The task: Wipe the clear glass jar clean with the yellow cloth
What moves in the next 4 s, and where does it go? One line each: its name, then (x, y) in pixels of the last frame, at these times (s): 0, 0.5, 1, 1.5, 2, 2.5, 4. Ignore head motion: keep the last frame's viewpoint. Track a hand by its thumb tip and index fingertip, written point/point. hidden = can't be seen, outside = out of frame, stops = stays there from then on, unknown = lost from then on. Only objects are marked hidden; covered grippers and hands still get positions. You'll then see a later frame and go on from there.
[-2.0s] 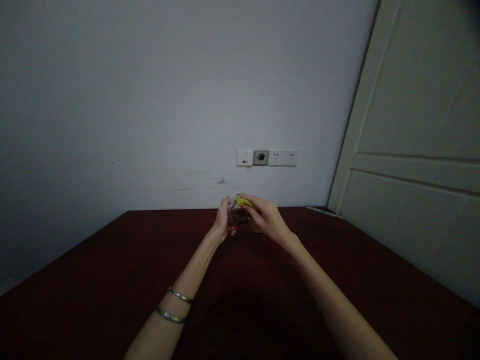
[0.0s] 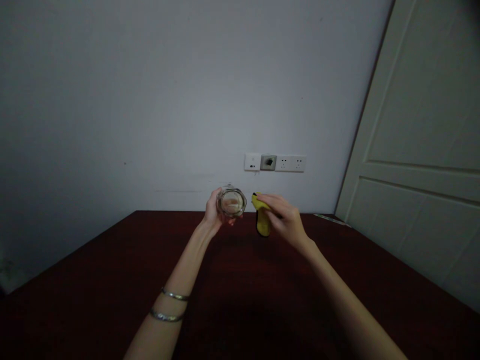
clear glass jar: (231, 202) (243, 216) (241, 212) (236, 207) (238, 205) (236, 207) (238, 213)
yellow cloth with black trim: (262, 215) (255, 210) (260, 215) (256, 222) (256, 221) (253, 224) (269, 213)
left hand: (223, 188)/(243, 204) (239, 197)/(248, 208) (230, 199)/(250, 213) (222, 198)/(245, 204) (223, 196)/(243, 202) (221, 198)/(238, 205) (228, 202)/(246, 210)
right hand: (266, 209)/(255, 199) (255, 209)/(246, 199) (259, 199)/(256, 197) (257, 203)/(255, 204) (257, 202)/(259, 205) (255, 206)/(255, 210) (269, 195)/(271, 195)

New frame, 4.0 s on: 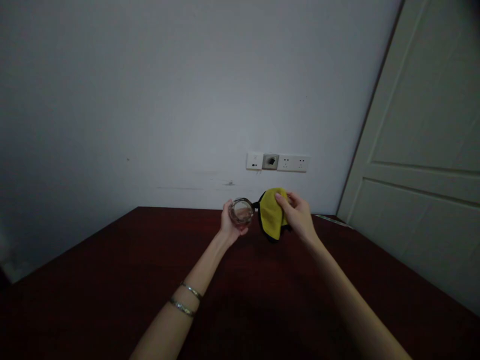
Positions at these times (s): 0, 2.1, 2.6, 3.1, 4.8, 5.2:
clear glass jar: (241, 212) hidden (247, 210) (258, 223) (260, 216) (262, 219)
yellow cloth with black trim: (273, 213) (250, 217) (263, 217) (271, 223) (269, 234) (273, 239)
right hand: (274, 195)/(275, 195) (253, 226)/(242, 211) (256, 218)/(251, 206) (269, 205)/(264, 208) stops

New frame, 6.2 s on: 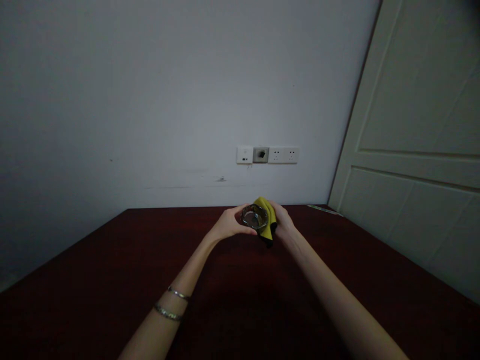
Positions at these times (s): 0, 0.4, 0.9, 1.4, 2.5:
left hand: (256, 236)/(255, 206) (246, 233)/(248, 204) (252, 238)/(255, 207) (255, 229)/(252, 206) (255, 220)/(243, 200)

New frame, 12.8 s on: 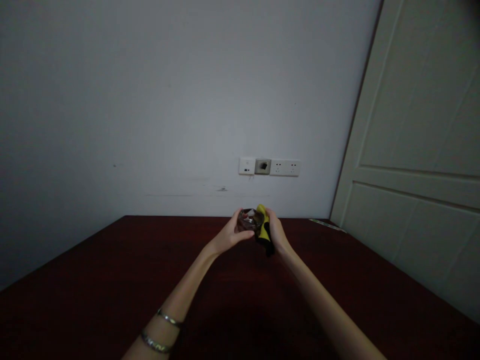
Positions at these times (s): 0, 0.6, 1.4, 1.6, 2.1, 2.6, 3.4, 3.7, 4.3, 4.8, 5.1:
yellow cloth with black trim: hidden (264, 228) hidden hidden hidden (267, 228) (260, 232) (267, 230) (262, 243) (265, 252) (264, 252)
left hand: (256, 234)/(250, 211) (257, 234)/(243, 211) (255, 228)/(243, 211) (258, 229)/(244, 207) (259, 234)/(246, 212) (257, 232)/(251, 209) (255, 232)/(241, 209) (256, 232)/(243, 204) (258, 236)/(246, 207) (260, 246)/(252, 214) (258, 242)/(248, 213)

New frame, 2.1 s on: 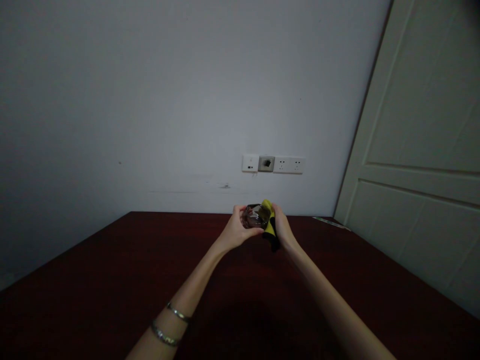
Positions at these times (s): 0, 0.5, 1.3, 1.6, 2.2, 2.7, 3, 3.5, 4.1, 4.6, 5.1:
clear glass jar: (257, 217) (256, 218) (250, 215) (252, 214) (254, 215) (258, 223) (255, 221) (247, 216) (246, 222) (250, 227) (272, 234)
yellow cloth with black trim: hidden (270, 224) (264, 228) (270, 227) (265, 239) (268, 248) (267, 249) (250, 267) (252, 275) stops
left hand: (263, 231)/(249, 209) (260, 229)/(254, 206) (258, 229)/(245, 206) (260, 229)/(247, 201) (261, 232)/(250, 204) (264, 243)/(255, 211) (261, 238)/(252, 209) (252, 226)/(244, 208) (251, 227)/(246, 212) (252, 234)/(252, 219) (275, 252)/(270, 225)

